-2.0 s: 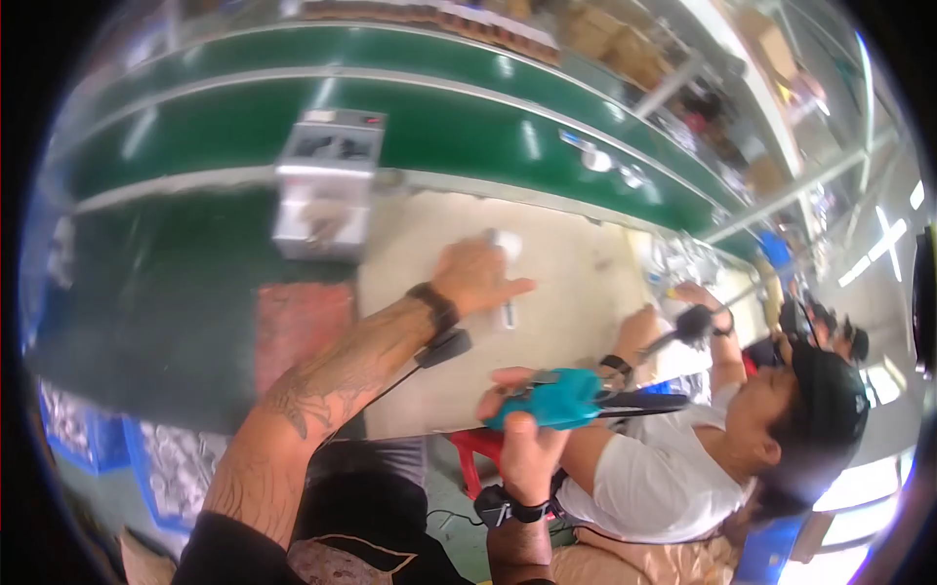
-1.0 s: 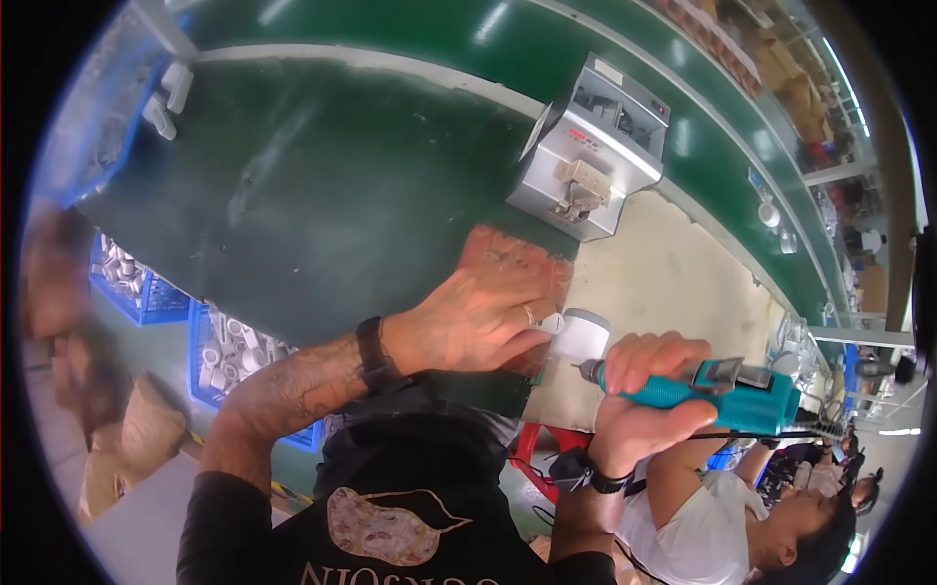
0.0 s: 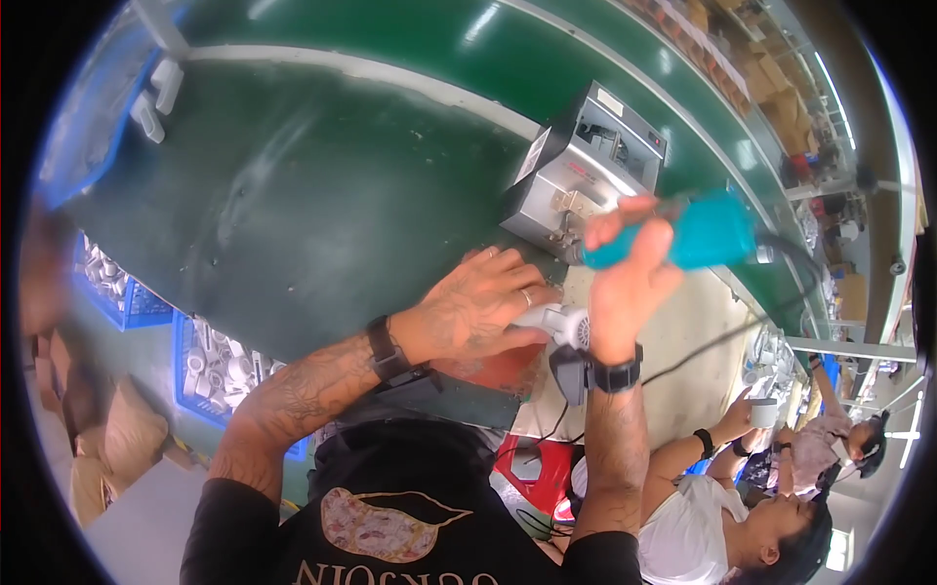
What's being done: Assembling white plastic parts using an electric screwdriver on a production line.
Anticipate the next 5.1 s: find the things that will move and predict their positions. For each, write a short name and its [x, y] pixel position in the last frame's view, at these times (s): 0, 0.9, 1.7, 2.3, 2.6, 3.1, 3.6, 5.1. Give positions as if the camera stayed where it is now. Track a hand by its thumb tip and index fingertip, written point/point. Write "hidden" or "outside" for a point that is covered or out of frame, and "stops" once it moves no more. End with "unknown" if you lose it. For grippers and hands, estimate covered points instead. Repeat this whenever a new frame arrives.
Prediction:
teal electric screwdriver: [685, 237] [677, 311] [691, 223] [687, 344] [678, 345] [664, 342] [694, 446] [745, 304]
white plastic handheld device: [540, 317] [540, 320] [543, 318] [543, 318] [544, 320] [542, 312] [377, 212] [298, 143]
white plastic handheld device: hidden hidden [664, 300] [664, 300] [664, 300] [664, 300] [664, 300] [546, 340]
left hand: [538, 336]/[553, 298] [543, 340]/[554, 301] [544, 338]/[554, 300] [533, 324]/[553, 299] [533, 326]/[553, 302] [533, 321]/[555, 294] [371, 237]/[371, 210] [533, 339]/[541, 314]
right hand: [664, 222]/[630, 205] [658, 304]/[630, 281] [669, 200]/[640, 187] [681, 348]/[647, 294] [661, 347]/[632, 302] [628, 332]/[610, 313] [686, 468]/[653, 405] [738, 292]/[691, 246]

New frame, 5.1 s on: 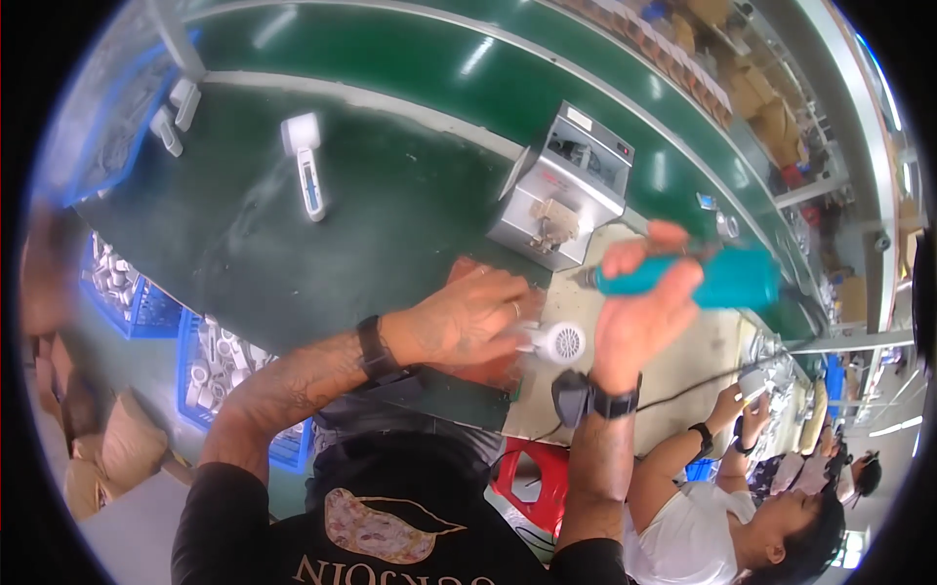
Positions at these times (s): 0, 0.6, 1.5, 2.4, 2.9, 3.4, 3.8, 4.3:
teal electric screwdriver: [706, 276] [644, 232] [644, 302] [639, 213] [655, 332] [637, 333] [655, 354] [650, 415]
white plastic handheld device: [530, 338] [521, 324] [526, 326] [520, 323] [529, 323] [525, 324] [536, 349] [396, 227]
left hand: [518, 338]/[525, 316] [524, 340]/[536, 305] [529, 342]/[532, 309] [518, 333]/[536, 302] [519, 334]/[539, 299] [518, 333]/[540, 300] [513, 353]/[538, 331] [384, 243]/[382, 214]
right hand: [694, 263]/[651, 232] [623, 221]/[596, 213] [618, 295]/[597, 284] [615, 201]/[592, 197] [637, 336]/[607, 293] [613, 332]/[590, 311] [636, 358]/[602, 326] [645, 438]/[607, 389]

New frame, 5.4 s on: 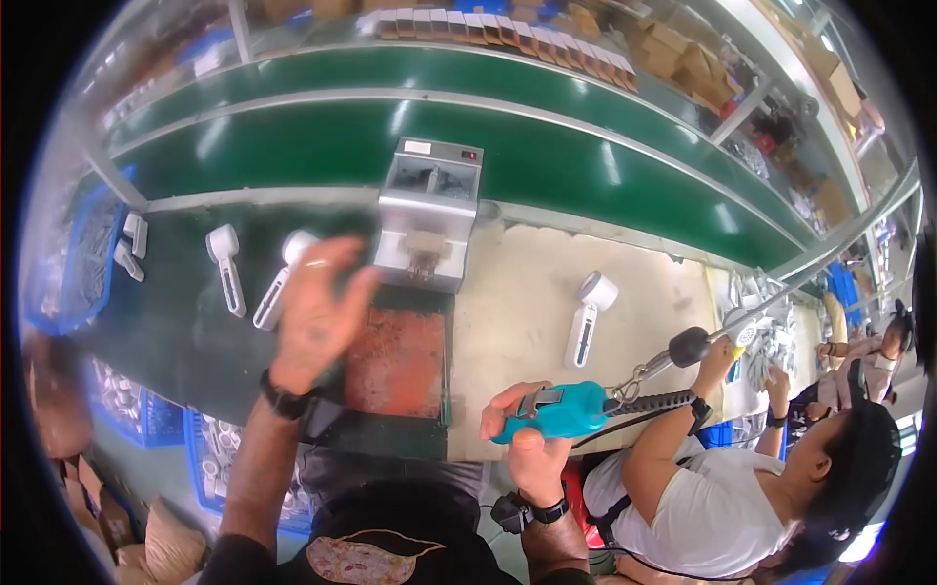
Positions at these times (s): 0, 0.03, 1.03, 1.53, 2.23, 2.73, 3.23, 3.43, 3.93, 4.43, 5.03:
teal electric screwdriver: [556, 412] [559, 415] [559, 389] [476, 195] [490, 277] [487, 289] [483, 206] [472, 201] [495, 306] [495, 318] [490, 323]
white plastic handheld device: [589, 317] [589, 317] [439, 352] [422, 350] [424, 347] [421, 348] [423, 346] [415, 352] [419, 346] stops
left hand: [377, 281]/[362, 251] [415, 285]/[404, 260] [431, 360]/[429, 343] [433, 367]/[432, 335] [431, 364]/[430, 330] [431, 363]/[427, 330] [426, 361]/[425, 331] [427, 363]/[429, 326] [422, 356]/[425, 325] stops
right hand: [525, 439]/[500, 395] [527, 441]/[501, 397] [542, 409]/[515, 362] [442, 189]/[439, 194] [455, 280]/[460, 265] [454, 292]/[456, 290] [447, 200]/[442, 205] [438, 195]/[435, 201] [467, 311]/[464, 289] [467, 324]/[464, 301] [458, 328]/[458, 315]

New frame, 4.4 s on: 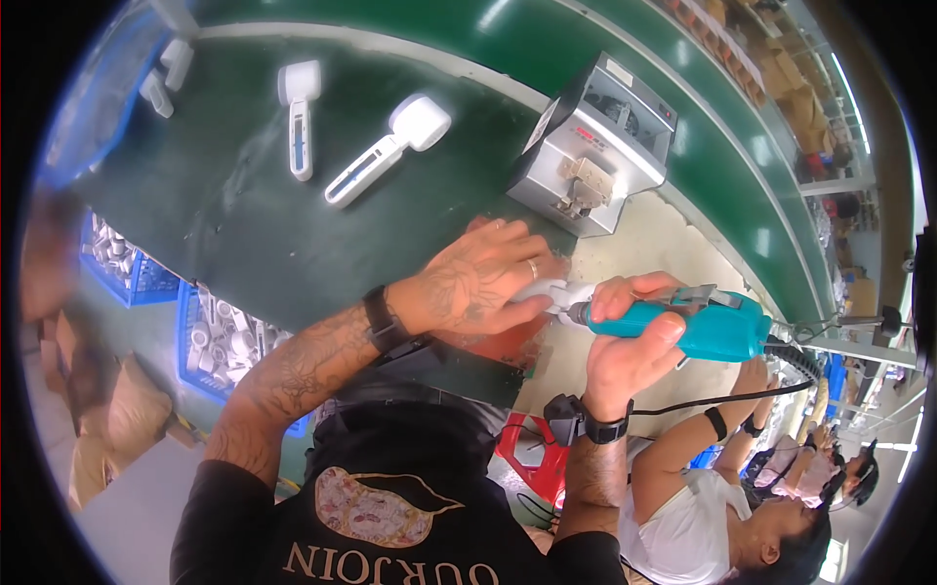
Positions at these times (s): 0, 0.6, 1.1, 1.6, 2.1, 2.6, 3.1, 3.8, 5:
teal electric screwdriver: [691, 325] [681, 325] [684, 331] [694, 408] [688, 424] [685, 418] [700, 367] [690, 347] [684, 189]
white plastic handheld device: [546, 294] [549, 291] [551, 318] [399, 149] [363, 143] stops
white plastic handheld device: hidden hidden hidden [705, 342] [705, 342] [679, 326] [551, 319] [546, 328] [539, 294]
left hand: [537, 303]/[555, 273] [535, 301]/[558, 272] [529, 330]/[557, 303] [384, 174]/[408, 141] [692, 338]/[685, 312] [664, 335]/[671, 312] [538, 323]/[557, 293] [543, 328]/[535, 306] [542, 314]/[557, 273]
right hand: [682, 329]/[641, 278] [665, 325]/[627, 288] [688, 352]/[639, 312] [708, 432]/[655, 378] [678, 445]/[648, 387] [675, 423]/[657, 377] [703, 387]/[657, 307] [682, 358]/[640, 276] [661, 170]/[627, 163]

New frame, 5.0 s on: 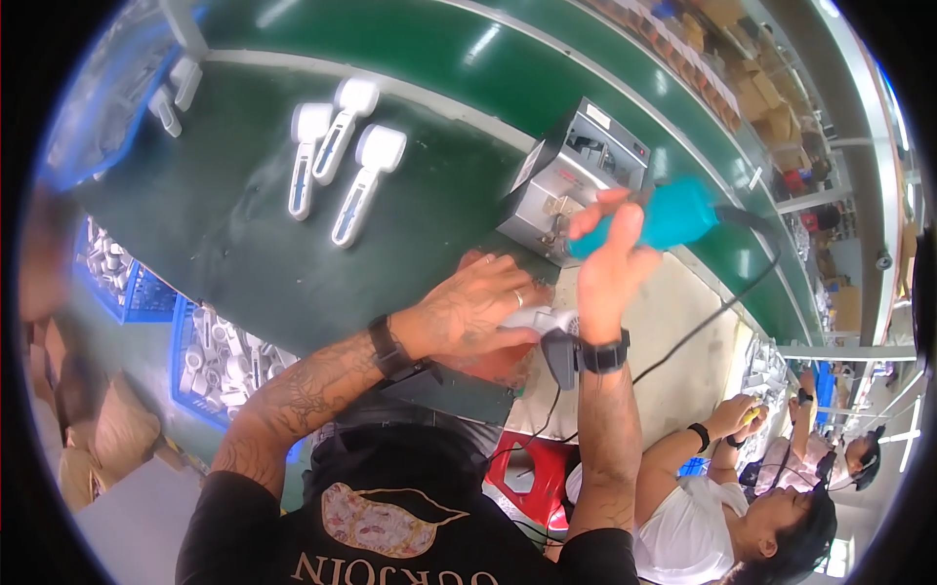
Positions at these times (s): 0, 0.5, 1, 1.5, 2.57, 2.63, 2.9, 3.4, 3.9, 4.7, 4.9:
teal electric screwdriver: [654, 219] [662, 300] [650, 296] [673, 214] [653, 335] [651, 337] [652, 336] [690, 426] [680, 353] [647, 309] [649, 314]
white plastic handheld device: [527, 319] [531, 320] [530, 318] [527, 320] [535, 318] [534, 319] [542, 320] [504, 317] [386, 195] [363, 197] [363, 197]
left hand: [530, 337]/[542, 300] [533, 340]/[541, 302] [536, 336]/[533, 304] [533, 335]/[537, 302] [526, 327]/[541, 299] [526, 328]/[542, 300] [527, 326]/[543, 302] [481, 329]/[499, 298] [380, 213]/[380, 165] [473, 195]/[473, 182] [475, 201]/[475, 184]
right hand: [633, 204]/[604, 199] [647, 298]/[616, 267] [630, 289]/[603, 282] [653, 196]/[624, 187] [643, 336]/[613, 302] [636, 335]/[608, 308] [631, 331]/[605, 314] [725, 445]/[694, 389] [666, 343]/[649, 312] [621, 289]/[628, 273] [625, 299]/[631, 275]

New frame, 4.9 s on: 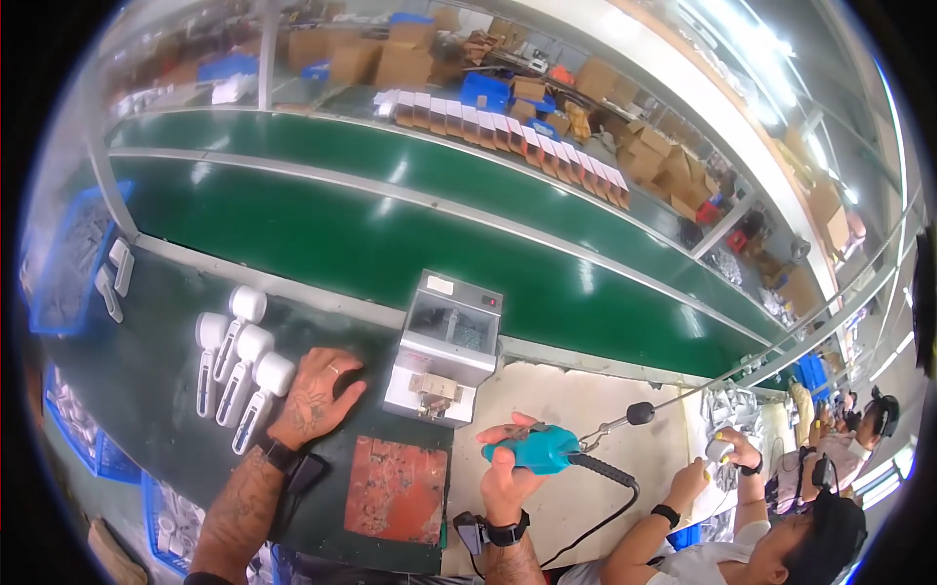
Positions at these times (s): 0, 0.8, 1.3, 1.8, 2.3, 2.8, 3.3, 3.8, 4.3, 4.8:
teal electric screwdriver: [537, 449] [518, 452] [496, 442] [496, 452] [490, 448] [485, 440] [494, 448] [522, 459] [535, 458] [534, 456]
right hand: [500, 447]/[515, 417] [462, 449]/[485, 423] [456, 440]/[483, 411] [452, 451]/[484, 414] [450, 444]/[475, 412] [454, 445]/[475, 412] [449, 446]/[475, 412] [469, 452]/[493, 414] [484, 454]/[508, 414] [488, 451]/[509, 413]

